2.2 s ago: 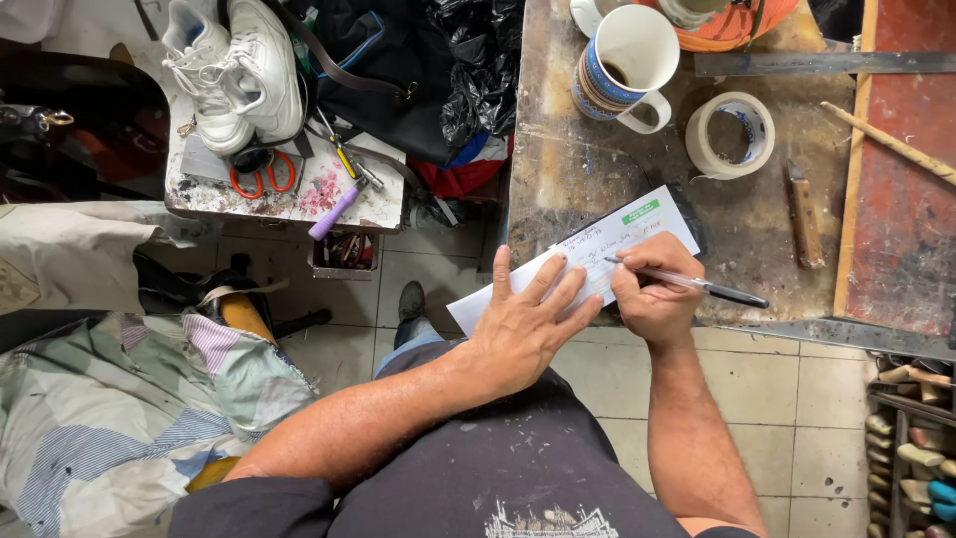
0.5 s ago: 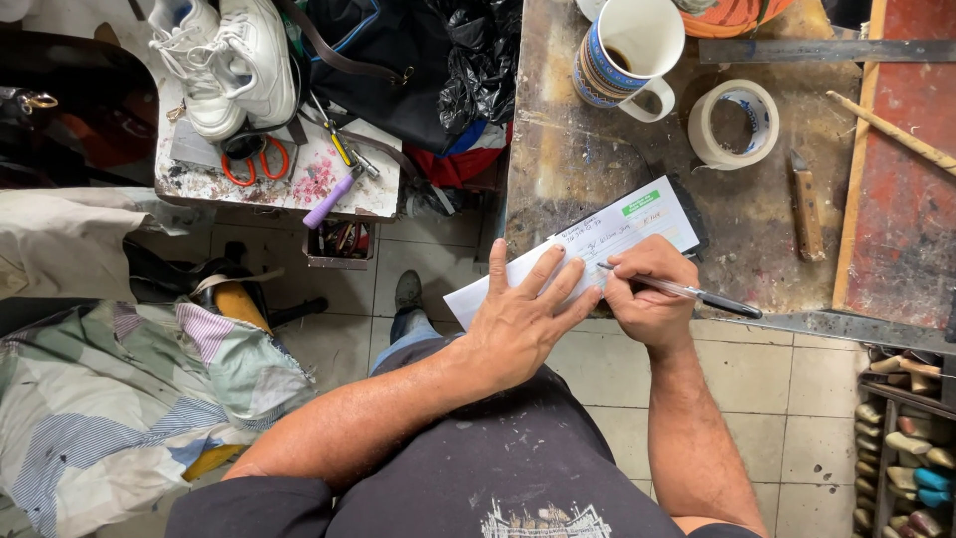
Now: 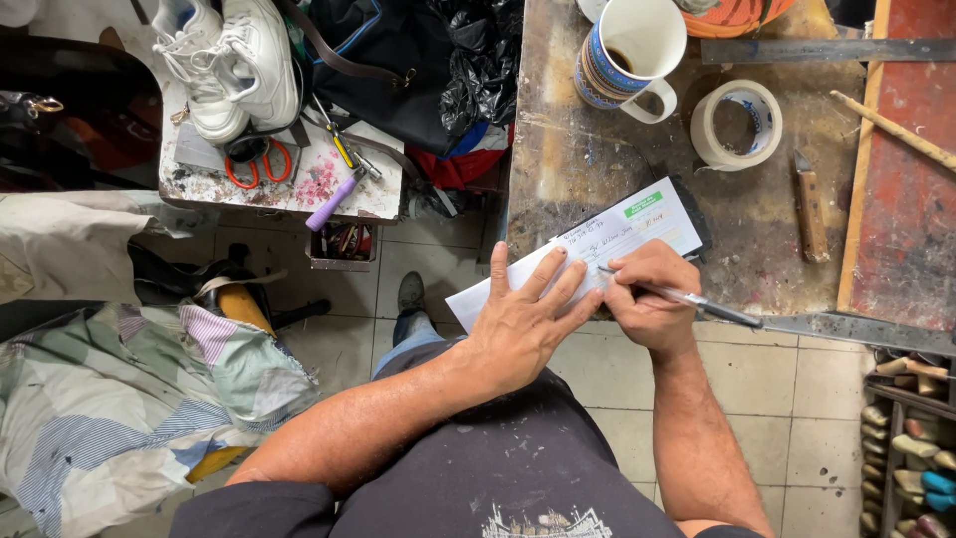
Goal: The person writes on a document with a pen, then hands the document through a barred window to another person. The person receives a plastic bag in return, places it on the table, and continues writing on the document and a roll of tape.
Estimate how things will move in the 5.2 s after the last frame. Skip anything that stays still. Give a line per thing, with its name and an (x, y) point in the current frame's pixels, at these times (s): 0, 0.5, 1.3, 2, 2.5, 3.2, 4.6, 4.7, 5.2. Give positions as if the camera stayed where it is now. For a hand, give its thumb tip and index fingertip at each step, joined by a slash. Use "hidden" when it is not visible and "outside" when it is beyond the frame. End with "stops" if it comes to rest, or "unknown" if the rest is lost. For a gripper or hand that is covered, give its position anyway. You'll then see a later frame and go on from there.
black and clear ballpoint pen: (681, 297) (683, 297) (685, 276) (690, 276) (676, 265) (706, 283) (710, 286) (713, 281) (708, 277)
left hand: (549, 329)/(593, 294) (548, 329)/(593, 295) (570, 364)/(605, 242) outside outside (407, 38)/(371, 5) (418, 132)/(353, 183) (394, 176)/(436, 155) outside
right hand: (613, 275)/(621, 282) (618, 271)/(622, 279) (637, 259)/(640, 263) (647, 259)/(650, 259) (650, 257)/(650, 261) (638, 258)/(641, 266) (642, 262)/(646, 265) (646, 256)/(648, 263) (643, 255)/(650, 259)

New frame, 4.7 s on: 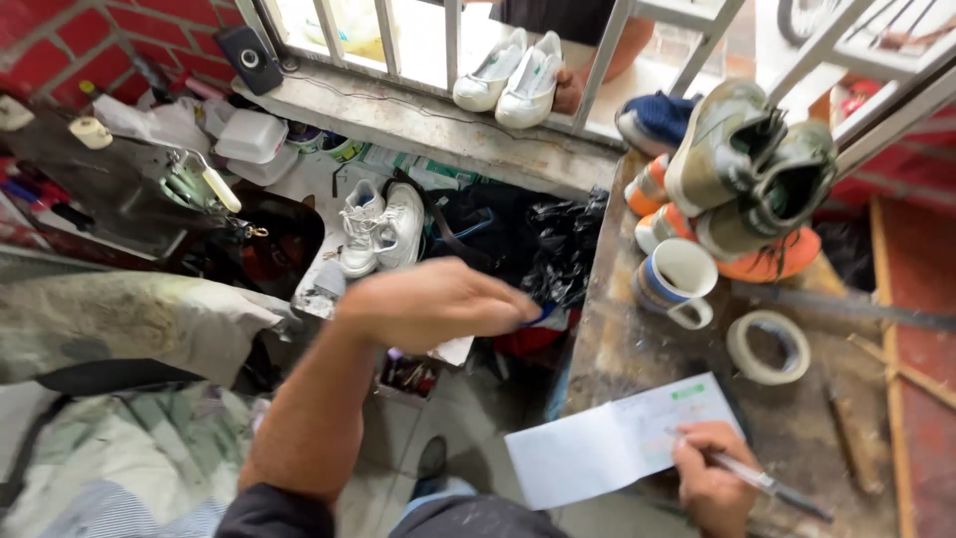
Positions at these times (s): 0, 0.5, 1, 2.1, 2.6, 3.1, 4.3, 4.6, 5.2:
black and clear ballpoint pen: (751, 477) (746, 472) (755, 479) (725, 483) (727, 484) (732, 485) (748, 478) (750, 477) (764, 472)
left hand: (518, 310)/(535, 309) (501, 184)/(444, 83) (638, 517)/(635, 464) outside/(636, 477) (602, 536)/(635, 477) (598, 530)/(633, 477) (592, 524)/(633, 476) stops
right hand: (686, 440)/(688, 446) (683, 438)/(690, 443) (686, 439)/(693, 443) (660, 446)/(667, 453) (663, 447)/(669, 453) (671, 446)/(677, 453) (686, 441)/(691, 447) (687, 439)/(693, 447) (701, 435)/(706, 440)

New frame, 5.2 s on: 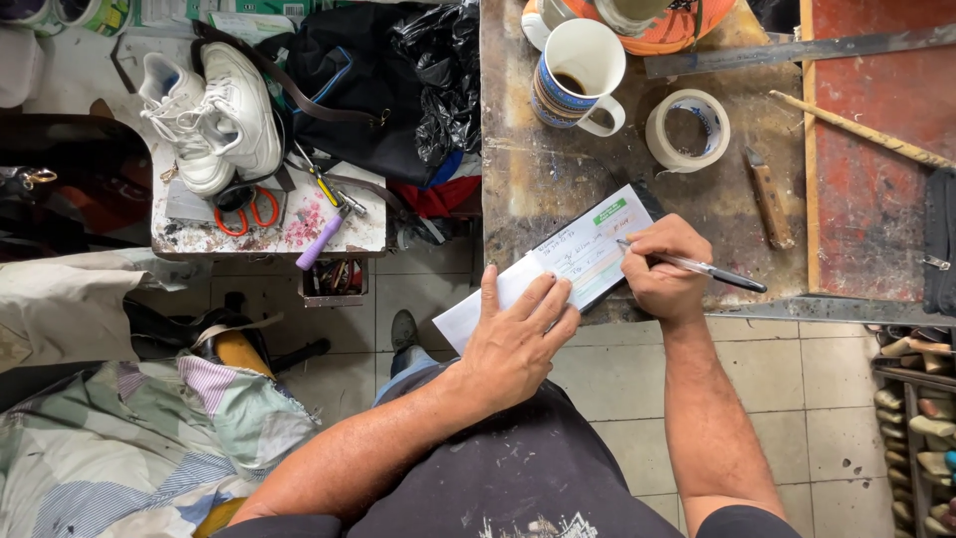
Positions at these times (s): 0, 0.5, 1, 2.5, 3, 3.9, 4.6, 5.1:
black and clear ballpoint pen: (693, 266) (696, 265) (697, 261) (725, 269) (724, 267) (723, 271) (728, 267) (733, 263)
left hand: (540, 365)/(568, 313) (540, 364)/(569, 314) (540, 363)/(568, 312) (566, 333)/(602, 296) (577, 329)/(604, 293) (569, 327)/(602, 297) stops
right hand: (630, 248)/(636, 252) (632, 247)/(639, 253) (636, 241)/(643, 248) (648, 250)/(662, 258) (652, 250)/(659, 256) (651, 253)/(663, 259) (659, 249)/(669, 256) (660, 247)/(674, 253)

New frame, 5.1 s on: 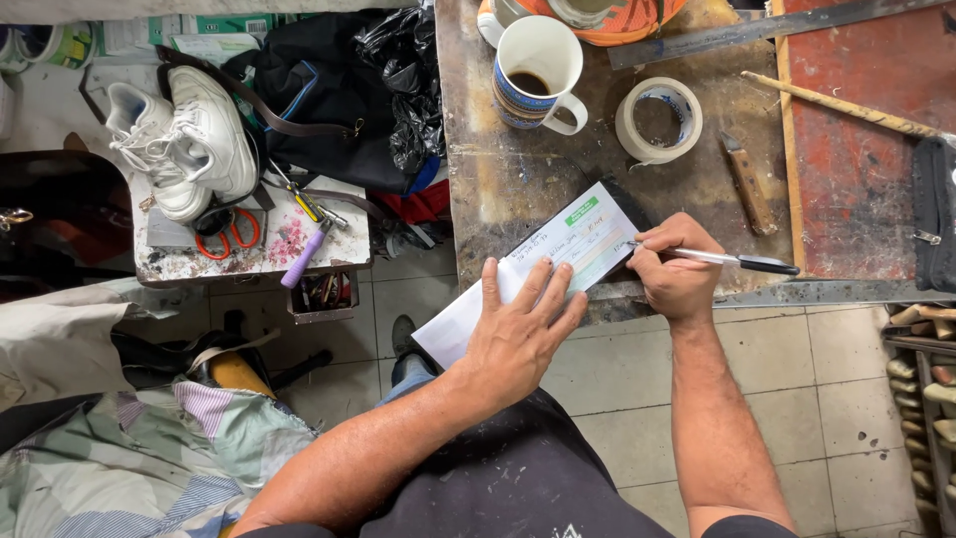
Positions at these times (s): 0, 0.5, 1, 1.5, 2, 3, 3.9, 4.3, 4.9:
black and clear ballpoint pen: (711, 257) (749, 255) (661, 295) (654, 296) (652, 296) (663, 285) (671, 281) (656, 304) (633, 338)
written receipt slip with green label: (577, 242) (577, 242) (577, 242) (577, 242) (577, 242) (577, 242) (577, 242) (577, 242) (581, 286)
left hand: (544, 338)/(579, 299) (550, 360)/(576, 299) (526, 363)/(544, 313) (524, 366)/(547, 313) (524, 351)/(550, 308) (522, 359)/(552, 308) (523, 359)/(553, 307) (524, 363)/(553, 306) (543, 306)/(530, 195)
right hand: (637, 244)/(650, 250) (685, 240)/(708, 244) (584, 281)/(596, 285) (581, 278)/(593, 283) (582, 278)/(590, 285) (596, 266)/(602, 272) (602, 264)/(610, 268) (656, 224)/(643, 211) (628, 279)/(619, 296)

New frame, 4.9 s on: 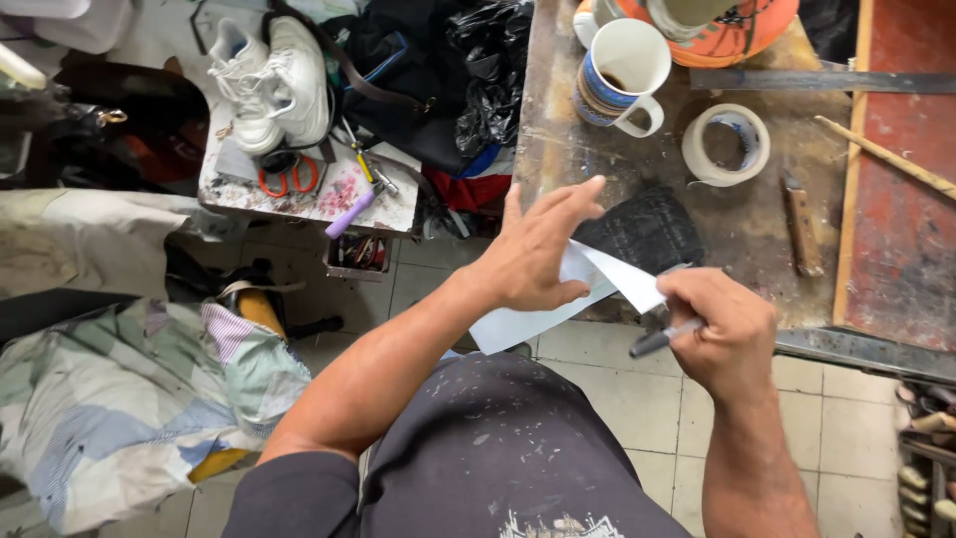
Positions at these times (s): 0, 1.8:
written receipt slip with green label: (623, 276) outside
left hand: (580, 290)/(595, 178) outside

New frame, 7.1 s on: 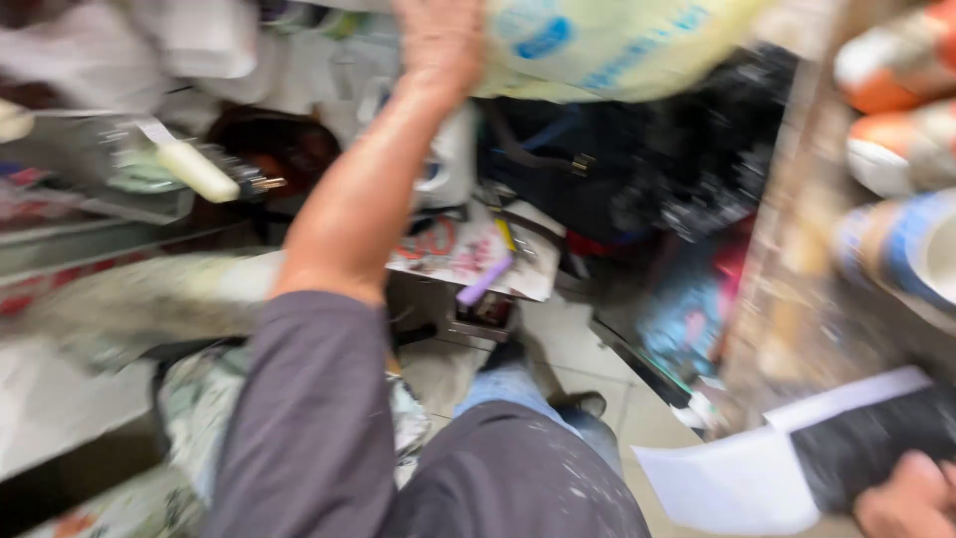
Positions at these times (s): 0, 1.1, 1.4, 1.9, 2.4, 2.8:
white receipt book: (792, 466) (880, 520) (797, 444) (865, 498) (819, 451) (840, 470)
black carbon paper sheet: (877, 444) outside outside outside outside outside
pale yellow plastic bag: (612, 42) (655, 154) stops
left hand: (458, 26)/(473, 4) (780, 499)/(791, 481) (880, 497)/(876, 461) (844, 473)/(928, 481) (895, 492)/(862, 454) (874, 481)/(846, 483)
right hand: (941, 469)/(928, 470) outside outside outside outside outside

